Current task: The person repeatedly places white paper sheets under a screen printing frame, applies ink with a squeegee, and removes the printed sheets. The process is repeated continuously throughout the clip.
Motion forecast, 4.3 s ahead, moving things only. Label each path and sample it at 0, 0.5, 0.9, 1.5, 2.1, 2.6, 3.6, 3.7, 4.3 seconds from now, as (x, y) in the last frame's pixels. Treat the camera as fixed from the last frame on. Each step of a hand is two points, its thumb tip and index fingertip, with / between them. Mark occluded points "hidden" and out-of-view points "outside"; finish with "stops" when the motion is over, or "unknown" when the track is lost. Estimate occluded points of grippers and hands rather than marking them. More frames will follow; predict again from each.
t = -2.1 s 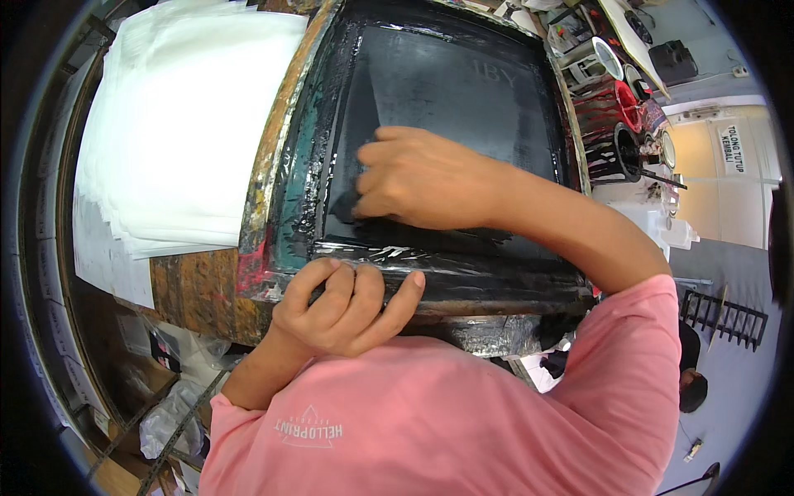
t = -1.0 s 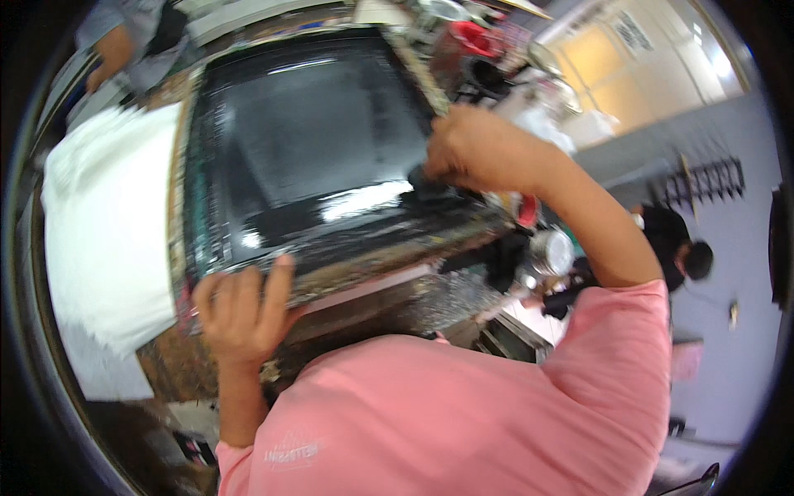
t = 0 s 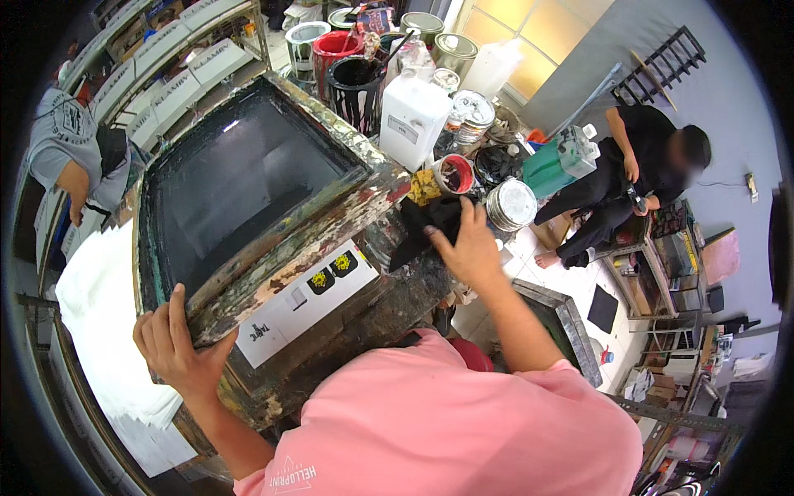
wooden screen printing frame: (254, 198) (236, 190) (241, 183) (217, 195) (208, 204) (204, 216) (207, 211) (208, 213) (248, 191)
large black cloth: (426, 227) (466, 217) (494, 203) (349, 270) hidden hidden hidden hidden hidden
left hand: (229, 316)/(175, 284) (228, 315)/(169, 277) (218, 312)/(161, 271) (234, 321)/(178, 281) (230, 320)/(206, 301) (224, 318)/(212, 299) (221, 322)/(217, 303) (221, 323)/(217, 304) (249, 329)/(198, 303)
right hand: (433, 230)/(468, 201) (483, 215)/(487, 188) (508, 213)/(514, 188) (365, 238)/(351, 235) (249, 294)/(247, 281) (254, 300)/(251, 279) (301, 278)/(296, 258) (310, 271)/(306, 250) (316, 228)/(292, 236)

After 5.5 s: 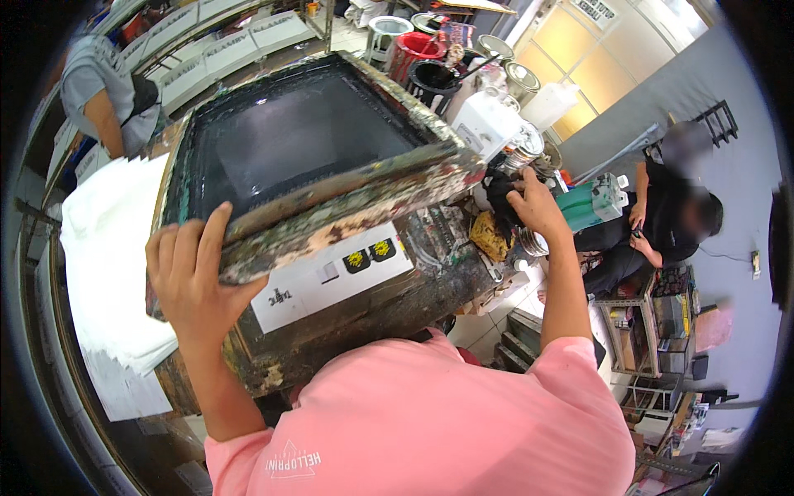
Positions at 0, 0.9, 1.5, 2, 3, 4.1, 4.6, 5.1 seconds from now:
wooden screen printing frame: (304, 146) (190, 136) (178, 121) (160, 101) (296, 183) (302, 190) (297, 176) (231, 112)
ink-stained squeegee: (341, 190) (261, 55) (151, 86) (152, 62) (335, 225) (274, 87) (328, 211) (251, 46)
white paper sheet: hidden (127, 261) (297, 203) (285, 191) hidden hidden hidden (226, 193)
left hand: (268, 266)/(221, 203) (222, 299)/(186, 251) (394, 266)/(357, 200) (356, 246)/(319, 194) (279, 330)/(225, 302) (279, 348)/(226, 322) (269, 334)/(218, 310) (145, 202)/(128, 189)
right hand: (510, 193)/(515, 179) (200, 61)/(249, 30) (162, 57)/(247, 45) (150, 39)/(220, 0) (319, 239)/(308, 224) (249, 102)/(261, 91) (298, 234)/(301, 206) (183, 69)/(232, 34)

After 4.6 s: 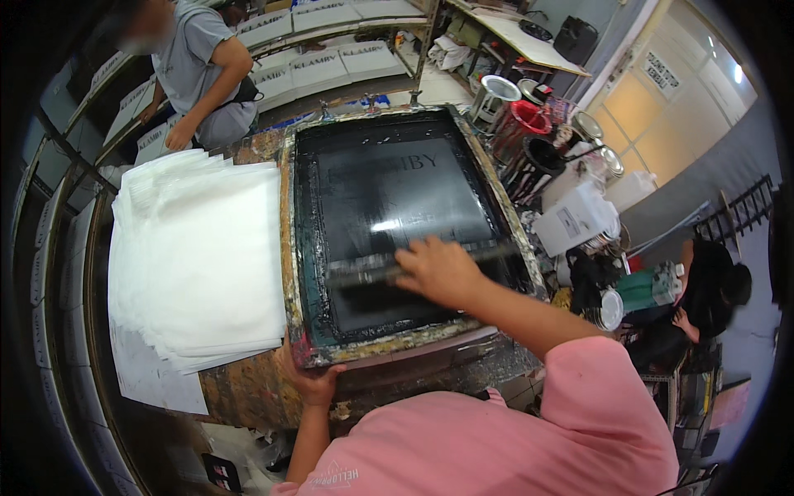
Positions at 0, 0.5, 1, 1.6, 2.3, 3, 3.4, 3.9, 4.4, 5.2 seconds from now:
wooden screen printing frame: (399, 223) (383, 161) (347, 80) (340, 134) (346, 140) (372, 136) (378, 143) (342, 132) (391, 219) (393, 226)
ink-stained squeegee: (422, 263) (427, 105) (416, 87) (400, 65) (413, 75) (426, 65) (432, 129) (435, 201) (437, 256) (388, 175)
white paper sheet: hidden (405, 262) (395, 233) (255, 248) (215, 244) (215, 244) (215, 244) (215, 244) (215, 244) hidden
white paper sheet: hidden hidden hidden (230, 326) (239, 312) (298, 259) (386, 234) (388, 238) hidden hidden
left hand: (345, 370)/(289, 334) (244, 217)/(220, 194) (319, 163)/(318, 162) (162, 250)/(162, 251) (292, 312)/(276, 283) (364, 297)/(350, 267) (436, 286)/(439, 257) (455, 291)/(450, 256) (301, 338)/(249, 280) (356, 381)/(301, 343)
right hand: (398, 283)/(405, 257) (382, 113)/(429, 91) (378, 17)/(446, 28) (368, 53)/(437, 57) (382, 73)/(427, 56) (360, 84)/(399, 37) (407, 63)/(454, 83) (378, 40)/(439, 64) (407, 275)/(415, 200) (373, 194)/(370, 174)

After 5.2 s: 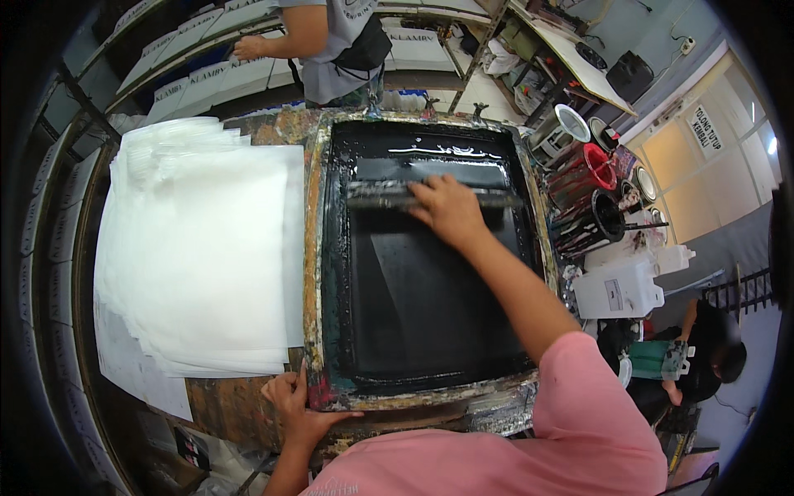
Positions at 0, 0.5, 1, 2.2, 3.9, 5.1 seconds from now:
wooden screen printing frame: (428, 254) (424, 257) (464, 297) (484, 229) (380, 218) (424, 262)
ink-stained squeegee: (434, 196) (433, 187) (510, 364) (617, 169) hidden (434, 142)
left hand: (360, 415)/(304, 368) (365, 417)/(294, 364) (328, 407)/(238, 333) (165, 270)/(170, 273) (373, 325)/(334, 274) (358, 419)/(296, 359)
right hand: (412, 214)/(413, 190) (408, 200)/(415, 181) (476, 377)/(516, 342) (598, 153)/(623, 153) outside/(616, 51) (400, 152)/(417, 143)

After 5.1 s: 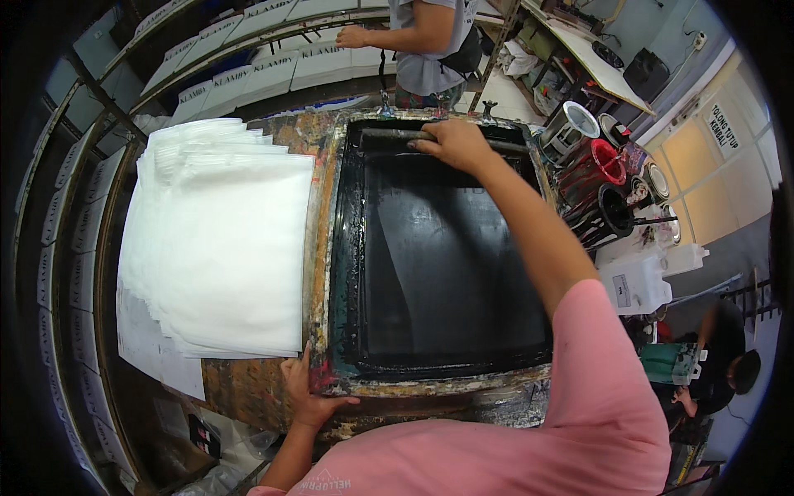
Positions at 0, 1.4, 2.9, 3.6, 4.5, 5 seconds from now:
wooden screen printing frame: (434, 254) (452, 75) (441, 219) (450, 213) (448, 256) (436, 258)
ink-stained squeegee: (444, 140) outside (580, 154) hidden (466, 364) (450, 214)
white paper sheet: hidden (437, 251) (220, 252) hidden hidden hidden
white paper sheet: hidden hidden (274, 455) (528, 321) hidden hidden
left hand: (363, 405)/(307, 343) (366, 159)/(365, 154) (334, 362)/(322, 297) (484, 371)/(499, 304) (359, 387)/(318, 343) (362, 402)/(318, 363)
right hand: (412, 149)/(429, 141) (522, 35)/(570, 46) (548, 136)/(593, 156) (547, 143)/(571, 149) (439, 381)/(449, 356) (421, 229)/(428, 207)

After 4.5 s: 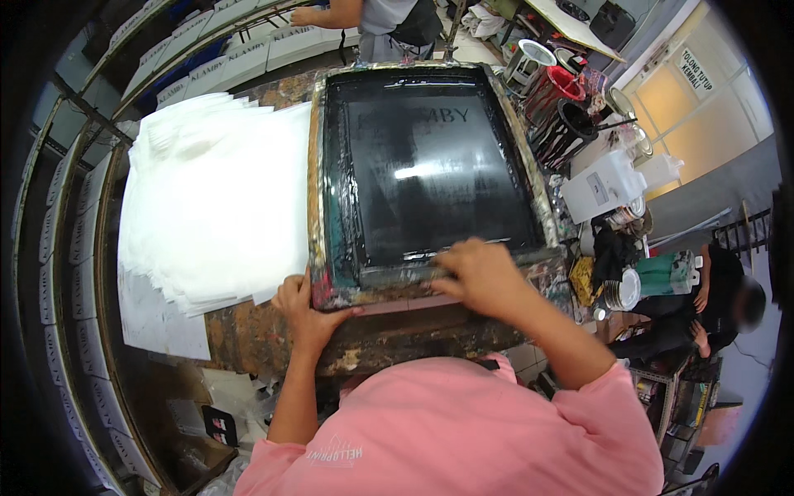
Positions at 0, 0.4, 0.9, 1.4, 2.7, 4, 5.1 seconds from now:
wooden screen printing frame: (428, 174) (419, 185) (420, 180) (429, 145) (412, 79) (403, 46) (420, 182)
ink-stained squeegee: (459, 267) (426, 142) (424, 120) (477, 195) (476, 23) hidden (424, 141)
white paper sheet: hidden hidden hidden hidden (284, 209) (393, 167) (393, 167)
white paper sheet: hidden hidden hidden hidden (240, 286) (402, 187) hidden
left hand: (359, 313)/(315, 273) (364, 332)/(318, 297) (360, 325)/(301, 274) (304, 251)/(251, 215) (185, 238)/(187, 242) (491, 251)/(491, 197) (361, 328)/(315, 295)
right hand: (435, 286)/(441, 262) (401, 158)/(405, 138) (390, 132)/(405, 120) (432, 211)/(461, 177) (434, 18)/(489, 31) outside/(498, 28) (399, 156)/(403, 135)

